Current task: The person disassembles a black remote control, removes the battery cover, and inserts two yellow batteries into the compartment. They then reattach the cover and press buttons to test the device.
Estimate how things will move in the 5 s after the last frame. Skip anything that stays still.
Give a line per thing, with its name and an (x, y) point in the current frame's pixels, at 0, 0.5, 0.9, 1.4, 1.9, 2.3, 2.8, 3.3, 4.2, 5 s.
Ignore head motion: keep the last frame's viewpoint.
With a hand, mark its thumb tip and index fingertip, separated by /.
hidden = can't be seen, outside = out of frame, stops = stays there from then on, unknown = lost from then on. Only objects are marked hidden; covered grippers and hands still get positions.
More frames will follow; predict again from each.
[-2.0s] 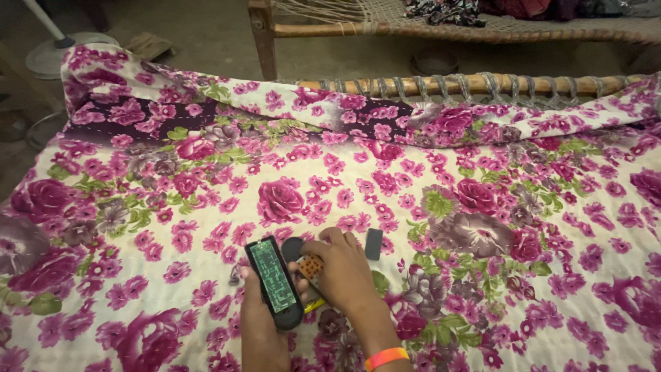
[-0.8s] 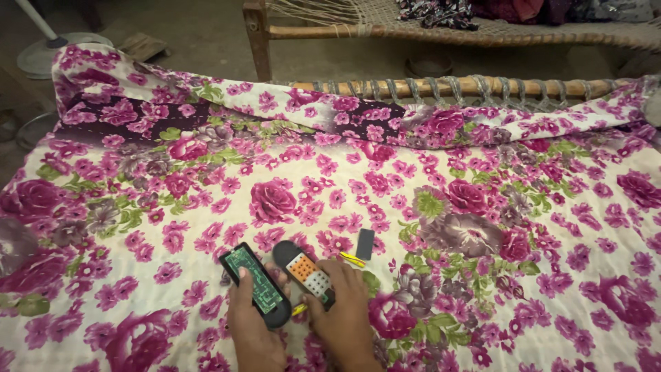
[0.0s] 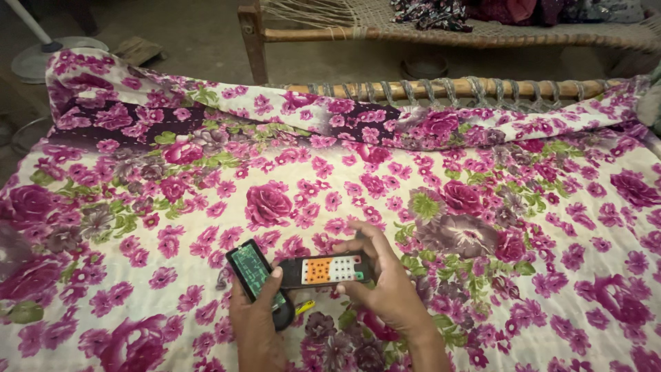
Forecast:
black remote back shell with circuit board: (259, 283) (275, 275) (286, 271) (277, 276) (286, 282) (305, 290) stops
black remote front shell with keypad: (324, 270) (336, 256) (348, 256) (369, 259) (381, 262) (379, 262) (385, 262) (385, 265) (400, 259) (401, 263)
left hand: (277, 272)/(266, 264) (297, 264)/(280, 257) (309, 261)/(293, 250) (276, 259)/(282, 254) (281, 263)/(287, 260) (292, 280)/(282, 265) (350, 276)/(354, 253) (342, 287)/(355, 273) (334, 277)/(335, 269) (355, 272)/(360, 261)
right hand: (338, 291)/(348, 229) (349, 277)/(367, 228) (352, 274)/(363, 237) (377, 276)/(378, 239) (397, 271)/(387, 238) (396, 272)/(384, 237) (401, 273)/(384, 237) (402, 276)/(382, 236) (422, 268)/(395, 232) (424, 272)/(396, 233)

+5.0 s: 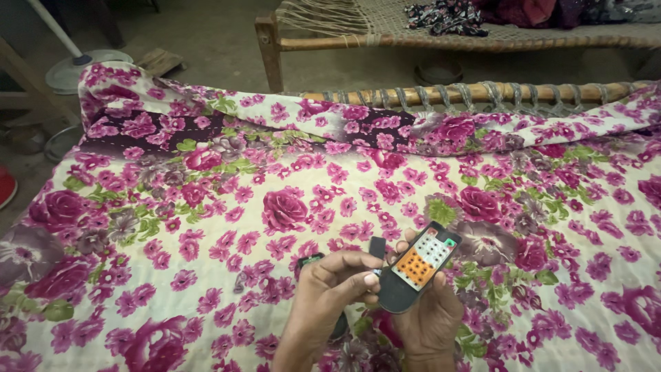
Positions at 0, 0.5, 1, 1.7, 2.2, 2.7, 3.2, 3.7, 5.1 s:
black remote back shell with circuit board: (313, 265) (313, 265) (313, 265) (313, 265) (319, 289) (316, 287) (301, 279) (345, 254) (359, 252)
black remote front shell with keypad: (419, 267) (418, 266) (396, 270) (385, 272) (370, 275) (365, 274) (362, 273) (367, 254) (374, 249)
left hand: (372, 275)/(378, 264) (318, 263)/(319, 252) (292, 284)/(290, 276) (272, 282)/(278, 273) (324, 289)/(304, 292) (323, 289)/(321, 296) (312, 271)/(309, 271) (350, 266)/(343, 251) (354, 272)/(348, 243)
right hand: (443, 276)/(414, 237) (439, 273)/(418, 234) (414, 276)/(393, 245) (403, 275)/(387, 248) (387, 277)/(372, 251) (383, 270)/(362, 253) (380, 264)/(359, 257) (370, 273)/(359, 253) (364, 268)/(362, 248)

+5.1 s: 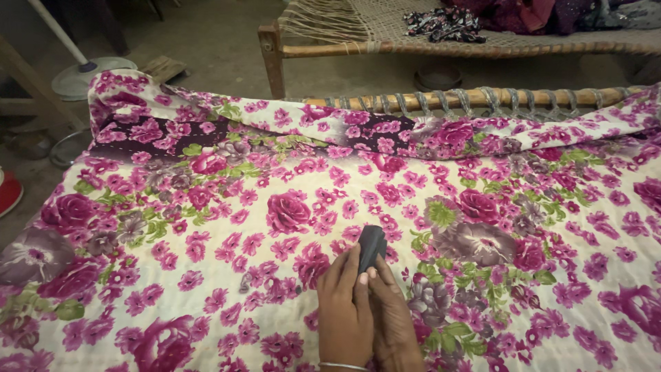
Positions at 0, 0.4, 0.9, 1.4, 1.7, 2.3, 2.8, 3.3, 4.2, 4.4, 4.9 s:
black remote back shell with circuit board: (368, 253) (367, 254) (360, 263) (375, 260) (378, 264) (367, 274) (359, 275) stops
black remote front shell with keypad: (379, 253) (379, 253) (373, 261) (378, 266) (380, 269) (371, 275) (364, 278) stops
left hand: (361, 275)/(354, 247) (360, 276)/(352, 249) (365, 283)/(347, 246) (378, 286)/(359, 237) (379, 289)/(366, 236) (368, 304)/(353, 253) (363, 303)/(343, 254) (360, 301)/(340, 251) (357, 299)/(342, 274) (363, 305)/(345, 270) (363, 307)/(341, 276)
right hand: (370, 272)/(367, 253) (371, 276)/(373, 256) (375, 275)/(372, 257) (385, 276)/(361, 263) (385, 282)/(362, 262) (378, 282)/(361, 267) (371, 284)/(361, 268) (369, 283)/(359, 264) (363, 285)/(358, 274) (368, 283)/(359, 271) (369, 289)/(356, 272)

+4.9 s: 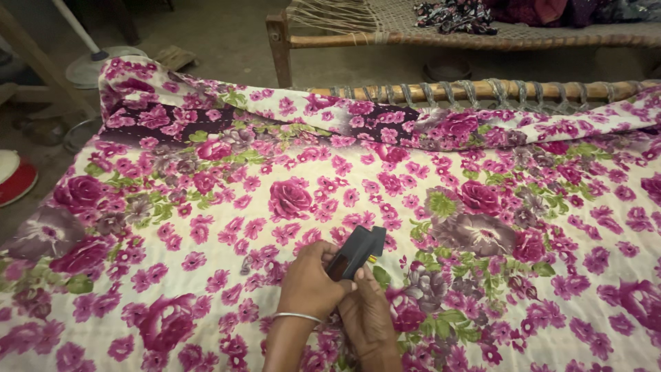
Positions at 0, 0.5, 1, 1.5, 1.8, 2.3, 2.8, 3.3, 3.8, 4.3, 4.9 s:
black remote back shell with circuit board: (349, 256) (352, 256) (354, 256) (355, 265) (352, 263) (348, 237) (352, 235) (358, 236) stops
black remote front shell with keypad: (354, 259) (357, 260) (359, 259) (359, 267) (352, 265) (346, 240) (349, 238) (356, 239) (351, 239) (354, 241) (362, 236)
left hand: (353, 286)/(333, 256) (354, 284)/(333, 254) (353, 285)/(335, 252) (352, 258)/(343, 243) (324, 251)/(358, 247) (323, 241)/(349, 228) (329, 241)/(349, 227) (337, 242)/(354, 228) (332, 241)/(350, 222) (335, 237)/(359, 224) (372, 243)/(367, 223)
right hand: (360, 270)/(349, 254) (360, 271)/(355, 256) (361, 270)/(360, 246) (377, 252)/(366, 241) (358, 236)/(355, 221) (355, 257)/(361, 246) (359, 259)/(365, 247) (365, 255)/(370, 249) (361, 258)/(366, 248) (364, 260)/(370, 251) (386, 258)/(379, 250)

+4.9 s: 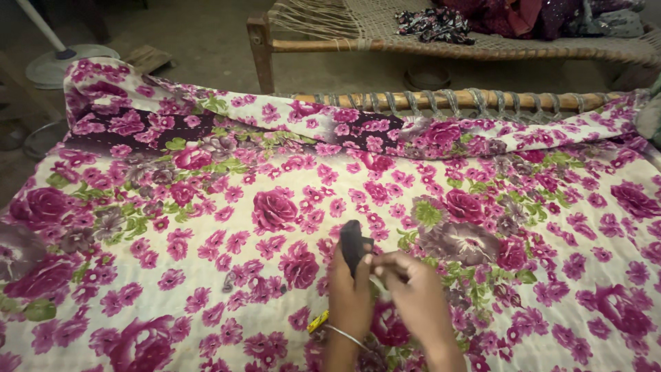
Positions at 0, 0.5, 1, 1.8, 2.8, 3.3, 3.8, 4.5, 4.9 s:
black remote back shell with circuit board: (350, 248) (367, 249) (380, 267) (378, 267) (358, 258) (348, 267) (356, 258) (336, 250) (336, 250)
black remote front shell with keypad: (355, 248) (372, 249) (380, 265) (378, 265) (358, 257) (348, 266) (356, 257) (336, 249) (336, 249)
left hand: (366, 255)/(360, 235) (369, 279)/(352, 232) (390, 287)/(357, 240) (382, 287)/(364, 258) (339, 262)/(344, 250) (338, 272)/(344, 255) (342, 276)/(343, 255) (328, 273)/(325, 259) (327, 272)/(326, 258)
right hand: (380, 270)/(372, 262) (383, 253)/(377, 243) (393, 257)/(389, 248) (392, 250)/(383, 247) (372, 260)/(358, 259) (362, 267)/(352, 266) (369, 260)/(357, 260) (353, 263)/(350, 261) (352, 265)/(347, 262)

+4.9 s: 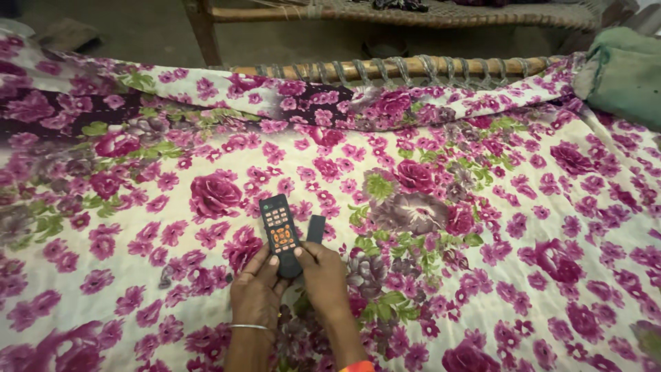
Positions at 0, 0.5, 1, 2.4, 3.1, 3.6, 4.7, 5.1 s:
black remote back shell with circuit board: (281, 236) (288, 231) (285, 232) (275, 241) (269, 244) (287, 255) (314, 260) (259, 259)
black remote front shell with keypad: (281, 235) (288, 230) (285, 231) (280, 236) (269, 238) (287, 250) (316, 263) (264, 258)
left hand: (273, 259)/(273, 244) (284, 260)/(284, 238) (286, 264)/(283, 239) (286, 259)/(287, 251) (266, 254)/(264, 233) (285, 266)/(277, 247) (258, 268)/(284, 263) (259, 263)/(266, 253)
right hand: (297, 250)/(292, 247) (300, 250)/(295, 244) (298, 252)/(294, 242) (302, 260)/(298, 241) (273, 248)/(270, 227) (300, 255)/(297, 240) (378, 232)/(340, 201) (301, 219)/(290, 212)

